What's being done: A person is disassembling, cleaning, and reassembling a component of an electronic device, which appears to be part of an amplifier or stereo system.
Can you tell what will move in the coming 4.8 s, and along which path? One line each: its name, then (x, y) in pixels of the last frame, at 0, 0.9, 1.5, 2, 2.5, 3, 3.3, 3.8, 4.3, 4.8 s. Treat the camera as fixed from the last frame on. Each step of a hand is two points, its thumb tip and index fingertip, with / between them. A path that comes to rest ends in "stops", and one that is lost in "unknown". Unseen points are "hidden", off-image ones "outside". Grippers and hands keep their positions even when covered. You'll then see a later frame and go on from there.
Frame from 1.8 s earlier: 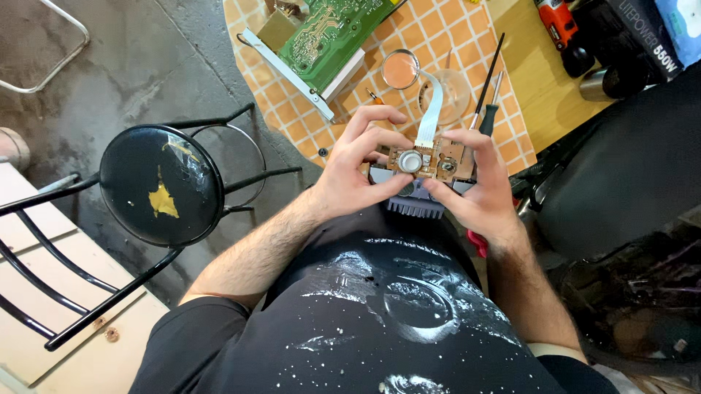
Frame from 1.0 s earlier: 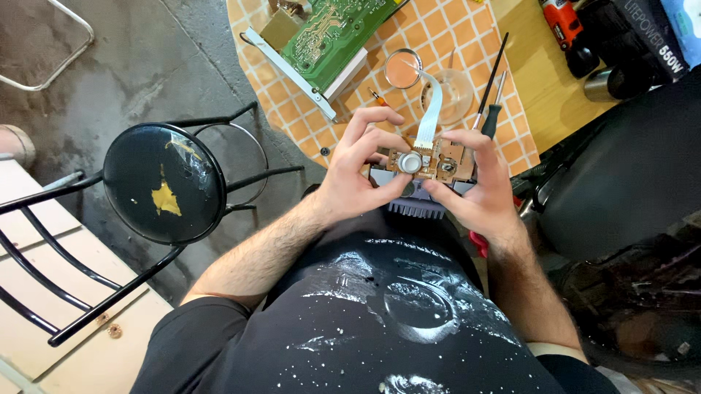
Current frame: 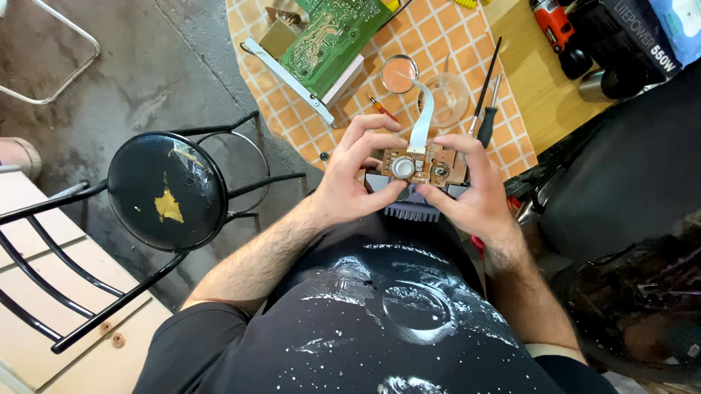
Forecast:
black plastic casing with gray-purple front panel: (410, 199) (410, 203) (410, 211) (411, 213) (413, 211) (413, 210) stops
left hand: (405, 179)/(407, 142) (389, 161)/(401, 142) (384, 164)/(391, 162) (388, 161)/(399, 158) (379, 151)/(391, 150) (378, 140)/(384, 163) (385, 141)/(388, 166) (386, 146)/(399, 138) (387, 204)/(384, 143) (390, 201)/(383, 151)
right hand: (421, 186)/(441, 139) (417, 193)/(438, 146) (419, 197)/(441, 148) (428, 196)/(443, 149) (447, 164)/(434, 128) (453, 156)/(439, 126) (455, 150)/(444, 123) (453, 149)/(443, 124) (444, 161)/(432, 137) (444, 169)/(432, 145)

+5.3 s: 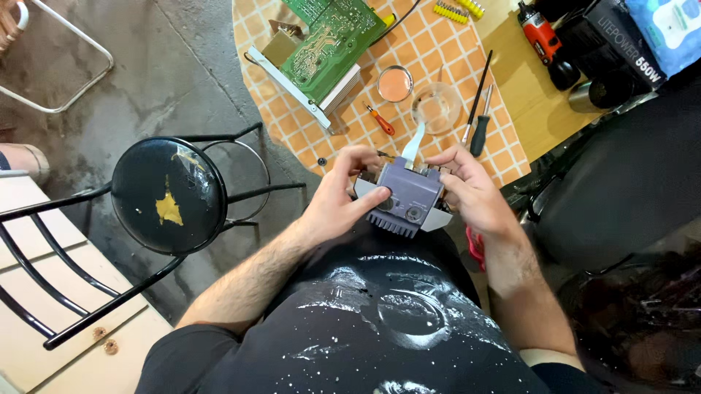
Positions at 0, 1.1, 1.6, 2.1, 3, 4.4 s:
small brown circuit board with knob and white ribbon cable: (414, 164) (479, 127) (426, 159) (389, 181) (346, 170) (343, 171)
black plastic casing with gray-purple front panel: (404, 198) (403, 181) (392, 184) (394, 174) (409, 172) (413, 172)
left hand: (388, 190)/(377, 156) (367, 214)/(375, 185) (345, 198)/(363, 177) (336, 184)/(317, 143) (335, 167)/(330, 150) (334, 168)/(334, 160)
right hand: (442, 180)/(431, 164) (499, 143)/(495, 113) (441, 167)/(435, 143) (396, 189)/(394, 165) (343, 177)/(352, 158) (339, 176)/(347, 155)

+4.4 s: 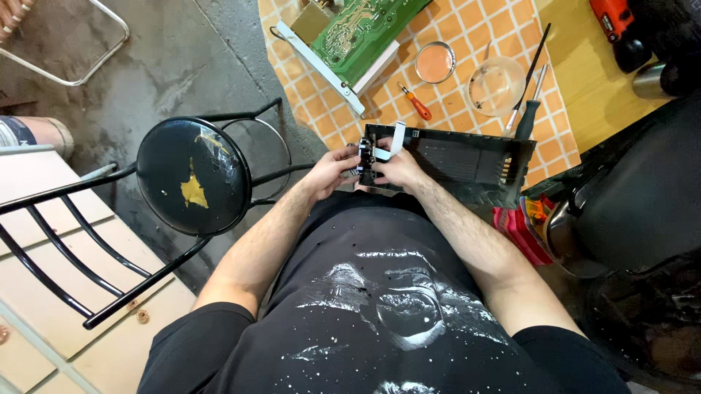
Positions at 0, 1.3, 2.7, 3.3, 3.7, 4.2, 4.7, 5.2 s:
small brown circuit board with knob and white ribbon cable: (371, 160) (370, 164) (368, 163) (367, 158) (369, 152) (371, 137) (367, 140) (374, 132)
black plastic casing with gray-purple front panel: (447, 164) (447, 162) (446, 163) (447, 162) (449, 161) (432, 162) (430, 167) (438, 166)
left hand: (363, 158)/(362, 148) (365, 164)/(363, 144) (363, 162)/(363, 146) (364, 157)/(364, 139) (374, 169)/(364, 133) (377, 148)/(365, 124) (369, 151)/(362, 131) (383, 156)/(376, 126)
right hand: (368, 166)/(375, 143) (366, 168)/(378, 144) (366, 170)/(373, 132) (361, 167)/(376, 135) (384, 164)/(389, 136) (440, 137)/(438, 133) (445, 101)/(438, 103) (441, 120)/(444, 120)

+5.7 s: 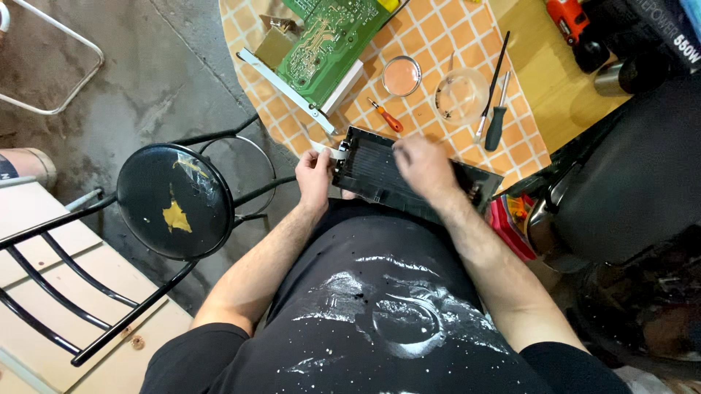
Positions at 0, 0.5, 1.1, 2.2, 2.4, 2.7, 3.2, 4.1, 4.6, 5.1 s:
small brown circuit board with knob and white ribbon cable: (345, 155) (347, 150) (347, 151) (356, 155) (354, 156) (353, 156) (353, 159) (353, 175) (353, 165) (349, 162)
black plastic casing with gray-purple front panel: (414, 178) (411, 177) (416, 180) (431, 181) (430, 182) (431, 181) (430, 182) (430, 184) (428, 180) (426, 180)
left hand: (327, 149)/(327, 156) (334, 153)/(340, 149) (348, 162)/(339, 148) (358, 161)/(350, 147) (360, 163)/(351, 148) (357, 161)/(353, 149) (358, 170)/(352, 152) (334, 187)/(309, 173) (357, 186)/(347, 173) (358, 164)/(340, 170)
right hand: (398, 151)/(395, 147) (421, 119)/(416, 123) (396, 133)/(393, 130) (366, 158)/(364, 157) (360, 152)/(358, 152) (360, 152)/(359, 151) (367, 158)/(366, 158) (368, 166)/(364, 168) (369, 161)/(365, 163) (360, 159)/(359, 156)

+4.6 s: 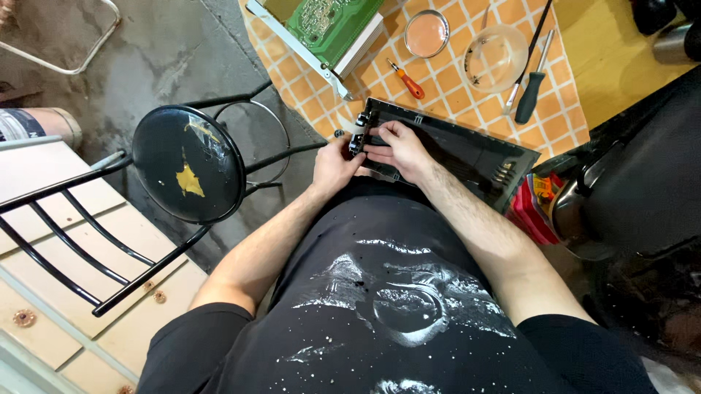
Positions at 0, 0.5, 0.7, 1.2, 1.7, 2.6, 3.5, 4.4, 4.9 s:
small red-orange screwdriver: (409, 82) (409, 82) (409, 82) (409, 82) (409, 82) (409, 82) (409, 82) (411, 64) (393, 134)
left hand: (366, 155)/(357, 141) (368, 132)/(349, 138) (368, 131)/(350, 137) (367, 132)/(350, 135) (365, 132)/(350, 131) (363, 140)/(351, 118) (363, 135)/(351, 136) (360, 139)/(356, 122) (368, 131)/(353, 129)
right hand: (380, 128)/(376, 130) (372, 126)/(371, 123) (368, 120)/(366, 119) (364, 118)/(364, 117) (364, 121)/(365, 119) (366, 122)/(365, 121) (373, 142)/(372, 144) (409, 70)/(411, 74) (396, 138)/(394, 132)

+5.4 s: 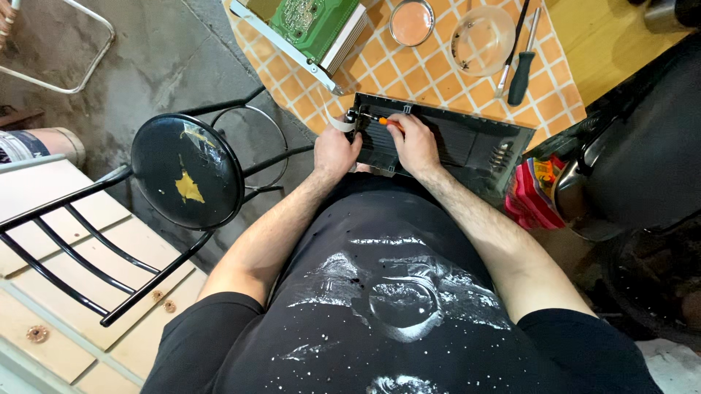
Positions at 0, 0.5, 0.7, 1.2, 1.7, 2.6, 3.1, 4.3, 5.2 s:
right hand: (389, 125)/(386, 120) (388, 126)/(386, 119) (389, 126)/(387, 119) (388, 125)/(386, 119) (381, 129)/(386, 123) (385, 125)/(384, 118) (398, 111)/(393, 122) (401, 114)/(395, 136) (401, 115)/(393, 136)

